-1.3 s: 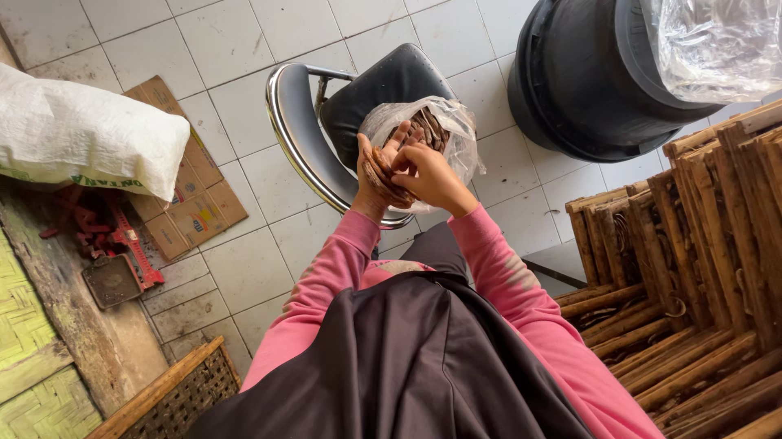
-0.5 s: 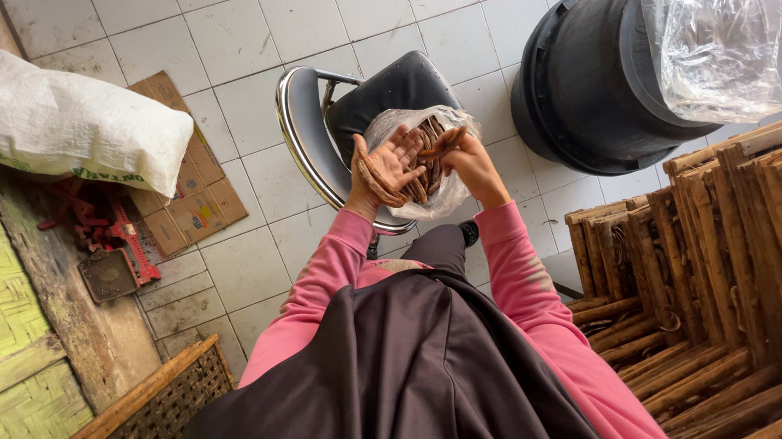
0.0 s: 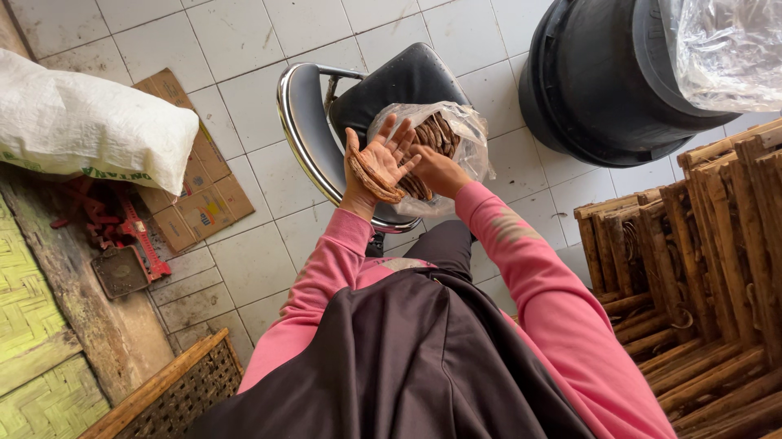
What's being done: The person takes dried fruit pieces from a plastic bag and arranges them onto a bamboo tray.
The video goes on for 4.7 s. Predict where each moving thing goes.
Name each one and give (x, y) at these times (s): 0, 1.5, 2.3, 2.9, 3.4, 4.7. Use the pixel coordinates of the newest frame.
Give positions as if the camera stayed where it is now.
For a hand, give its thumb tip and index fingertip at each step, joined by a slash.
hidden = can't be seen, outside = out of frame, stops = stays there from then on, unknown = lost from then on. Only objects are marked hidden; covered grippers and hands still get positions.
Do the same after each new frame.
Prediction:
handful of dried fruit slices: (373, 178) (385, 186) (397, 169) (411, 164) hidden hidden
dried fruit slice: hidden hidden (404, 176) (460, 120) (450, 170) (443, 154)
left hand: (345, 128)/(395, 115) (361, 130)/(407, 123) (380, 132)/(430, 129) (403, 130)/(434, 126) (433, 152)/(438, 148) (436, 136)/(431, 138)
right hand: (420, 171)/(414, 166) (432, 190)/(422, 174) (400, 192)/(407, 168) (439, 137)/(441, 118) (458, 179)/(458, 169) (442, 162)/(446, 151)

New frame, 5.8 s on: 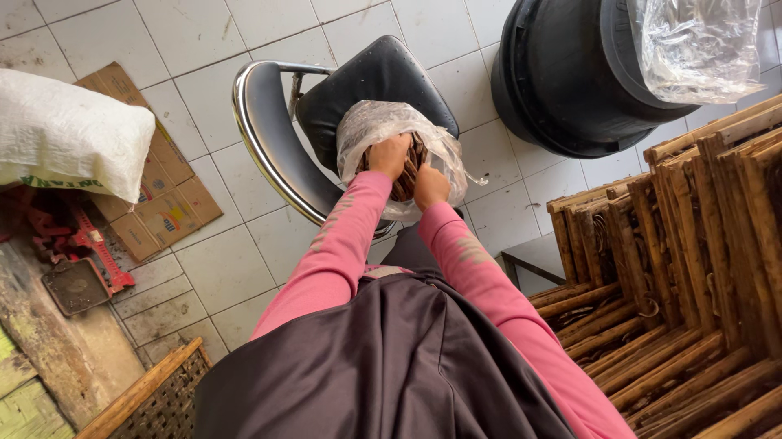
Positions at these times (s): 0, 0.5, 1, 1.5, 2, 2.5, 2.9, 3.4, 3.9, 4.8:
curved dried fruit slice: hidden hidden hidden hidden hidden hidden hidden hidden outside (601, 72)
left hand: (403, 152)/(405, 145) (404, 152)/(396, 141) (392, 207)/(399, 202) (393, 212)/(408, 196) (737, 242)/(777, 216) outside outside outside outside (624, 96)/(619, 80)
right hand: (420, 179)/(423, 175) (414, 181)/(411, 176) (441, 188)/(442, 194) (485, 188)/(492, 199) outside outside outside outside outside (665, 124)/(667, 109)

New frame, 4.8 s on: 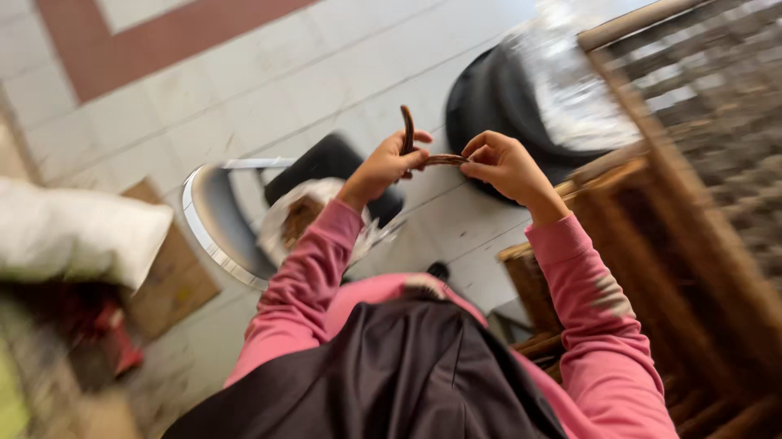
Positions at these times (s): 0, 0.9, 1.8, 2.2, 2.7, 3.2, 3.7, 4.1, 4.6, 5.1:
clear plastic bag of dried fruit: (312, 226) (312, 226) (312, 226) (312, 226) (312, 226) (313, 218) (331, 210) stops
dried fruit slice: (445, 160) (346, 221) hidden hidden hidden hidden hidden hidden hidden hidden
left hand: (427, 149)/(431, 138) (342, 211)/(343, 206) (331, 209)/(336, 202) (349, 223)/(351, 213) (352, 204)/(354, 197) (335, 232)/(333, 214) (467, 254)/(481, 229) (729, 230)/(753, 210) outside outside
right hand: (463, 166)/(465, 154) (352, 231)/(354, 222) (344, 243)/(352, 236) (353, 223)/(356, 214) (355, 237)/(360, 230) (341, 250)/(345, 240) (598, 242)/(618, 226) (780, 236)/outside outside outside

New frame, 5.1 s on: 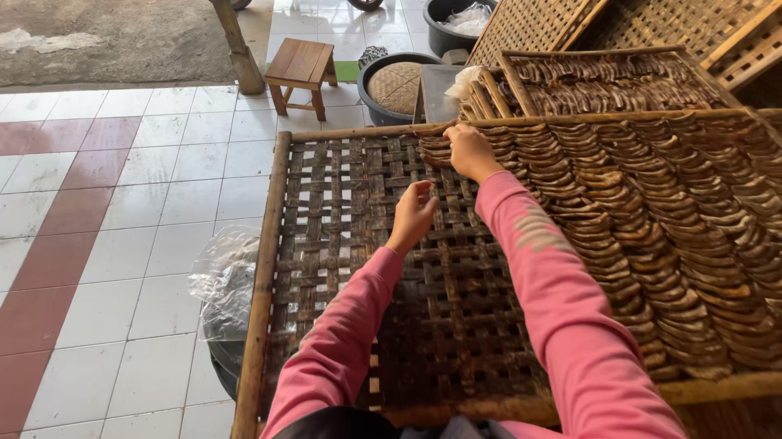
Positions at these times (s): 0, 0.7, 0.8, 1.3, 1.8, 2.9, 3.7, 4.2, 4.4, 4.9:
small stack of dried fruit slices: (437, 149) (431, 151) (433, 156) (438, 184) (453, 216) (472, 344) hidden hidden hidden hidden
dried fruit slice: hidden hidden hidden hidden hidden (473, 308) outside outside hidden hidden
left hand: (435, 197)/(426, 182) (428, 169)/(419, 144) (429, 171)/(420, 146) (431, 191)/(422, 167) (450, 226)/(439, 200) (457, 360)/(432, 340) outside outside outside outside
right hand: (454, 143)/(446, 136) (442, 146)/(439, 134) (444, 149)/(439, 135) (458, 182)/(449, 170) (467, 214)/(460, 203) (481, 340)/(474, 315) outside outside outside outside

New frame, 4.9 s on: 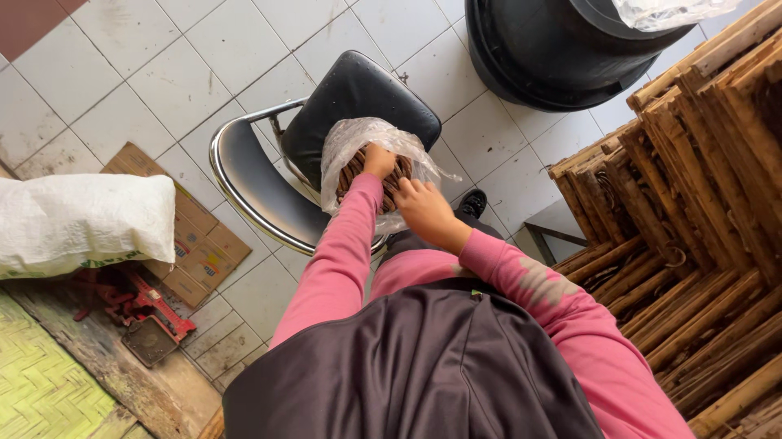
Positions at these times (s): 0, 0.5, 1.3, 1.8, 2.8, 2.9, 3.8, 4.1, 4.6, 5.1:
small stack of dried fruit slices: hidden hidden outside outside (393, 193) (392, 192) (391, 199) (385, 191) (382, 165) (403, 168)
left hand: (395, 142)/(395, 135) (391, 141)/(390, 131) (488, 163)/(481, 139) (589, 154)/(590, 128) (384, 177)/(387, 168) (386, 176)/(383, 167) (387, 176)/(392, 174) (372, 177)/(372, 174) (380, 144)/(379, 144) (396, 140)/(392, 134)
right hand: (409, 210)/(405, 202) (446, 191)/(438, 174) outside outside (404, 183)/(392, 168) (398, 189)/(390, 168) (395, 174)/(401, 164) (401, 182)/(400, 174) (389, 159)/(384, 150) (415, 171)/(414, 168)

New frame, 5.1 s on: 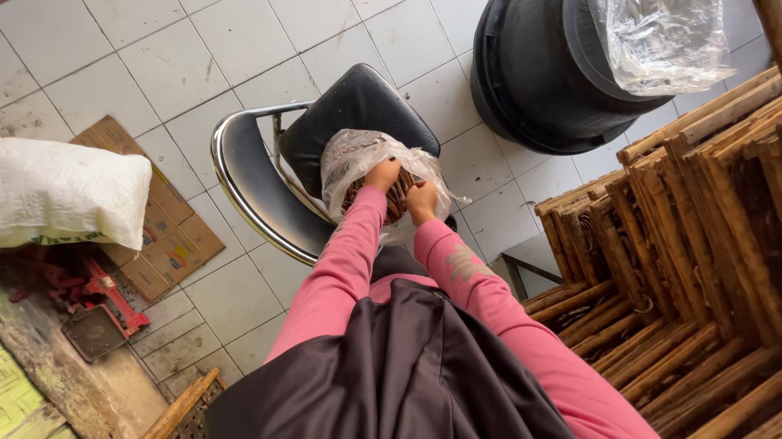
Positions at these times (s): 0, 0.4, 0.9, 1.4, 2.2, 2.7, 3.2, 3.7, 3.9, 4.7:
left hand: (400, 154)/(396, 148) (398, 155)/(395, 159) (398, 157)/(393, 154) (393, 155)/(401, 166) (386, 154)/(387, 160) (399, 141)/(394, 135) (388, 151)/(370, 133) (372, 146)/(365, 133) (375, 140)/(366, 132) (386, 161)/(387, 159)
right hand: (413, 187)/(413, 184) (410, 184)/(413, 178) (396, 191)/(411, 174) (382, 175)/(385, 165) (400, 171)/(399, 168) (402, 159)/(402, 154) (394, 176)/(398, 167) (393, 174)/(398, 172) (390, 179)/(396, 161) (394, 169)/(392, 164)

